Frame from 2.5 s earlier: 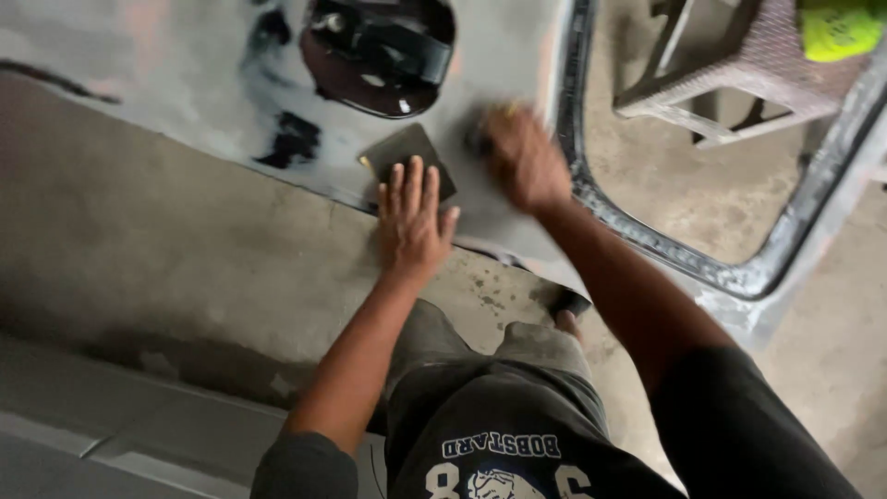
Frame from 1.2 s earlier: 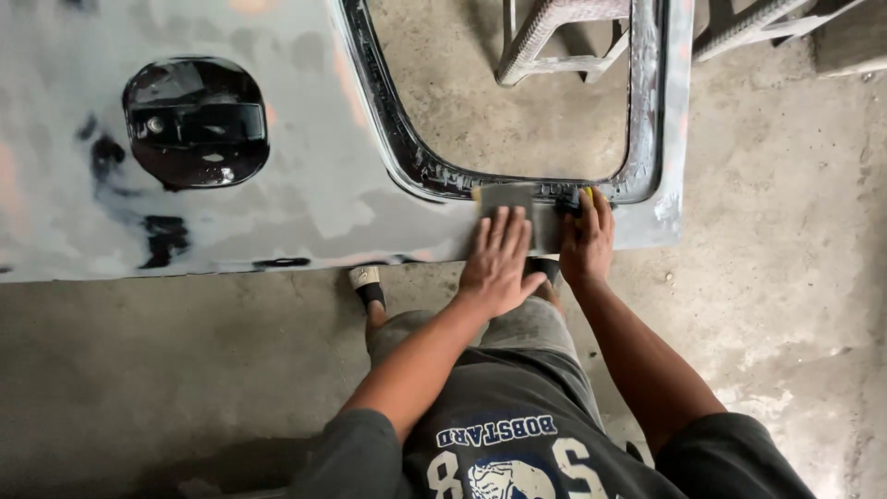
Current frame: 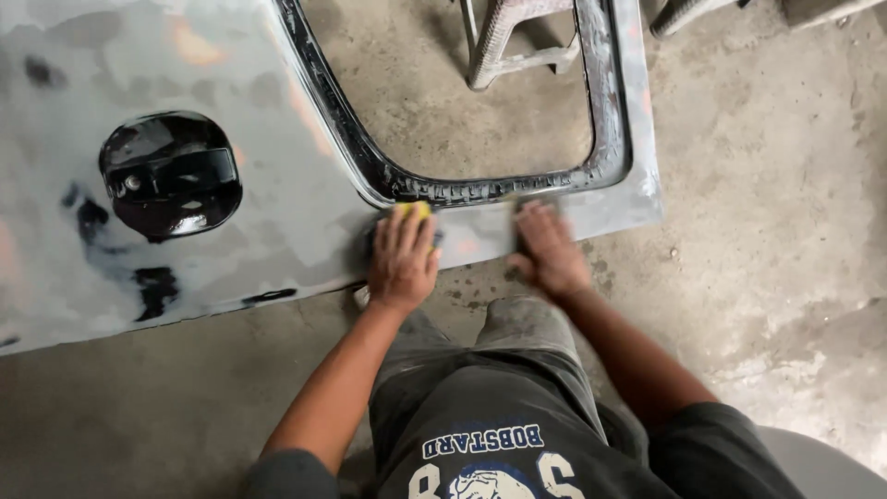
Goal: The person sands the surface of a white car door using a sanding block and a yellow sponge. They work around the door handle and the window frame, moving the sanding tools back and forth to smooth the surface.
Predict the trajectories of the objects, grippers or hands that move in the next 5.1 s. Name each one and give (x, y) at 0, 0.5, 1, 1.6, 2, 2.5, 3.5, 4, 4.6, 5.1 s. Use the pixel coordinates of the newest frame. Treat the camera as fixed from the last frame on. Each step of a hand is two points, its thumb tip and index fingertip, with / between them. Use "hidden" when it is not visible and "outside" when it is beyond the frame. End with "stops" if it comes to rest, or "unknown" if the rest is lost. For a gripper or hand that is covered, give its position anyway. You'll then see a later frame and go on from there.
dark sandpaper sheet: (535, 215) (529, 218) (489, 221) (477, 224) (600, 187) (605, 187) (504, 213) (595, 189) (591, 188) (602, 187)
yellow and dark gray rag: (406, 225) (397, 199) (428, 207) (420, 213) (415, 216) (414, 212) (409, 211) (407, 212) (407, 214) (375, 207)
left hand: (435, 248)/(423, 210) (417, 220)/(406, 186) (449, 225)/(434, 192) (443, 230)/(423, 197) (435, 229)/(412, 199) (432, 231)/(410, 201) (429, 225)/(405, 195) (427, 228)/(405, 198) (428, 228)/(405, 198) (404, 225)/(379, 193)
right hand: (506, 258)/(522, 211) (505, 270)/(516, 217) (476, 292)/(477, 233) (478, 295)/(466, 229) (549, 258)/(590, 187) (569, 266)/(578, 198) (494, 255)/(487, 220) (585, 230)/(586, 194) (583, 230)/(577, 196) (585, 221)/(575, 218)

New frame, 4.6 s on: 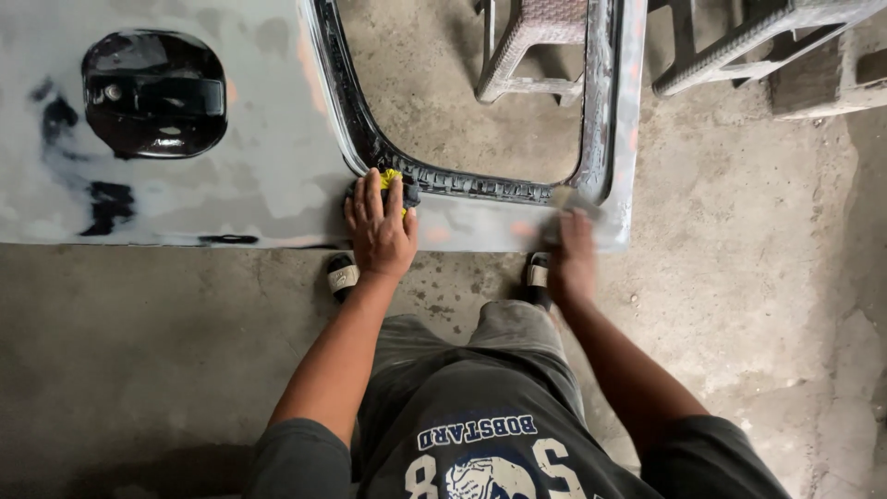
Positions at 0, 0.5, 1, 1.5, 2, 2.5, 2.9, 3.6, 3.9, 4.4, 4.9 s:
dark sandpaper sheet: (575, 207) (586, 208) (598, 206) (576, 201) (455, 221) (451, 221) (559, 207) (506, 205) (483, 220) (442, 221) (552, 206)
yellow and dark gray rag: (395, 191) (365, 178) (426, 185) (484, 192) (391, 191) (394, 186) (391, 183) (385, 188) (385, 190) (389, 188) (509, 214)
left hand: (413, 209)/(396, 175) (390, 201)/(372, 165) (448, 205)/(452, 190) (484, 205)/(483, 188) (399, 208)/(392, 182) (398, 205)/(392, 179) (399, 202)/(390, 174) (396, 217)/(389, 183) (396, 218)/(388, 183) (400, 212)/(390, 179) (490, 245)/(512, 217)
right hand: (561, 245)/(561, 211) (564, 237)/(556, 233) (579, 234)/(585, 207) (556, 231)/(561, 204) (462, 263)/(446, 230) (458, 255)/(448, 226) (545, 247)/(534, 219) (503, 252)/(495, 215) (495, 270)/(478, 228) (451, 264)/(436, 229) (533, 240)/(545, 212)

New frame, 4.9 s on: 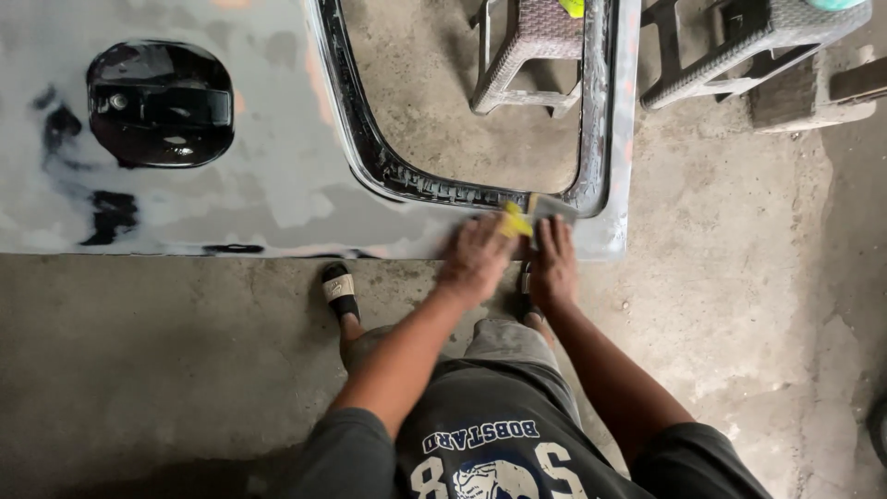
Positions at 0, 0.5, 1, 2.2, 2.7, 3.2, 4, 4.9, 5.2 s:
dark sandpaper sheet: (552, 215) (502, 214) (559, 216) (365, 135) (354, 145) (377, 142) (345, 70) (354, 54) (349, 65)
yellow and dark gray rag: (510, 223) (355, 183) (366, 183) (313, 115) (300, 102) (294, 85) (293, 77) (280, 45) (281, 41)
left hand: (492, 254)/(513, 226) (375, 209)/(356, 182) (393, 207)/(378, 182) (313, 141)/(293, 100) (308, 122)/(284, 75) (307, 99)/(279, 58) (302, 96)/(281, 54) (292, 65)/(267, 19) (291, 60)/(274, 11)
right hand: (532, 248)/(544, 221) (504, 243)/(492, 216) (549, 252)/(545, 223) (371, 173)/(361, 143) (356, 156)/(362, 141) (369, 147)/(384, 138) (341, 75)/(354, 69) (344, 51)/(360, 56) (341, 63)/(357, 65)

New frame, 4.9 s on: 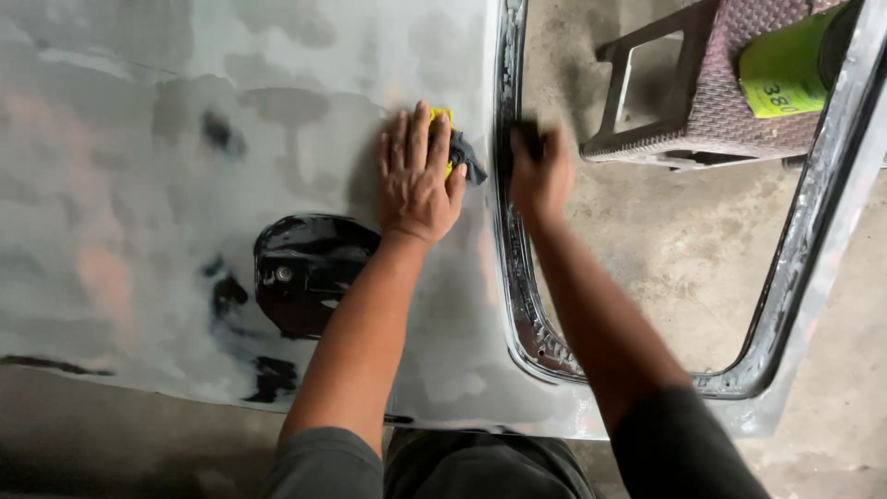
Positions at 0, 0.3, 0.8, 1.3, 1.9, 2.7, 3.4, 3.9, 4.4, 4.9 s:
dark sandpaper sheet: (527, 141) (520, 157) (531, 112) (526, 80) (507, 108) (512, 228) (529, 240) (528, 250) (528, 206) (521, 161)
yellow and dark gray rag: (452, 146) (454, 141) (463, 134) (458, 132) (455, 140) (450, 145) (453, 182) stops
left hand: (462, 169)/(442, 114) (462, 163)/(452, 104) (467, 158)/(457, 96) (464, 159)/(454, 99) (462, 166)/(450, 108) (457, 167)/(445, 113) (456, 215)/(442, 163) stops
right hand: (515, 136)/(533, 143) (511, 155)/(528, 157) (522, 107)/(541, 118) (517, 83)/(538, 92) (505, 110)/(527, 119) (508, 227)/(528, 234) (518, 237)/(540, 245) (519, 251)/(541, 255) (520, 206)/(540, 214) (512, 159)/(532, 165)

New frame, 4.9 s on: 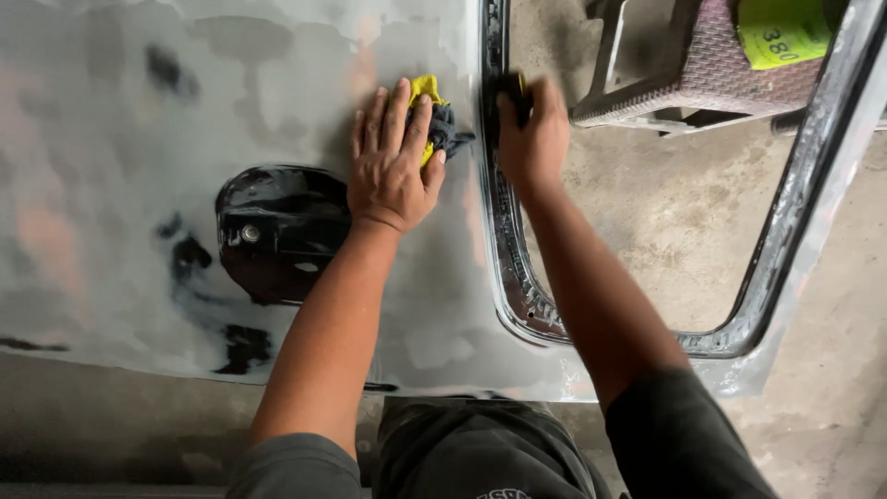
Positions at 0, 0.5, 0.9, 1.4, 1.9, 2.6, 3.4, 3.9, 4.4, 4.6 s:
dark sandpaper sheet: (514, 100) (517, 80) (516, 222) (515, 222) (505, 172) (509, 215) (500, 192) (502, 201) (490, 116) (502, 213)
right hand: (505, 97)/(525, 104) (506, 81)/(531, 87) (511, 223)/(532, 231) (505, 219)/(525, 224) (500, 168)/(517, 170) (500, 219)/(517, 223) (496, 192)/(510, 193) (493, 200)/(510, 205) (487, 115)/(499, 119) (497, 213)/(505, 212)

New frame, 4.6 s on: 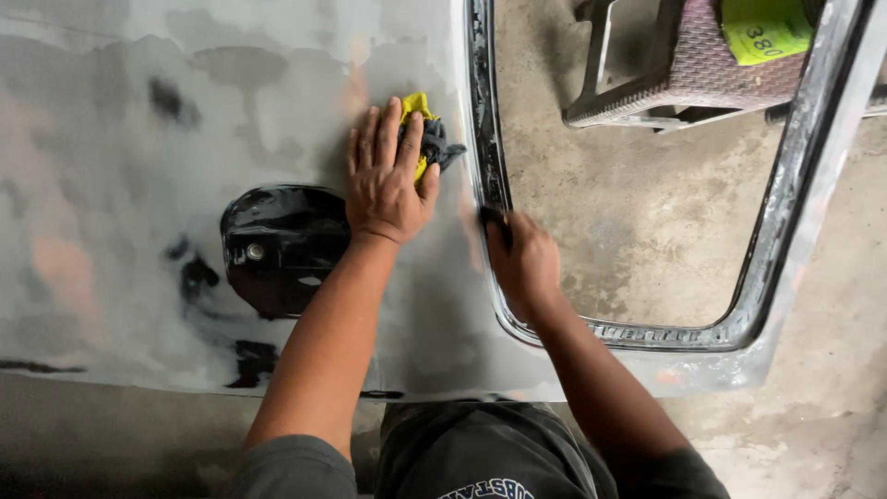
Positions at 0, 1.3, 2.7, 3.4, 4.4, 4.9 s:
dark sandpaper sheet: (495, 225) (499, 214) (506, 290) (515, 303) (532, 284) (522, 270)
yellow and dark gray rag: (427, 136) (457, 212) (447, 217) stops
left hand: (433, 167)/(415, 112) (459, 243)/(448, 195) stops
right hand: (489, 225)/(497, 224) (493, 209)/(498, 202) (500, 290)/(509, 280) (507, 308)/(511, 300) (515, 307)/(535, 262) (510, 294)/(538, 277)

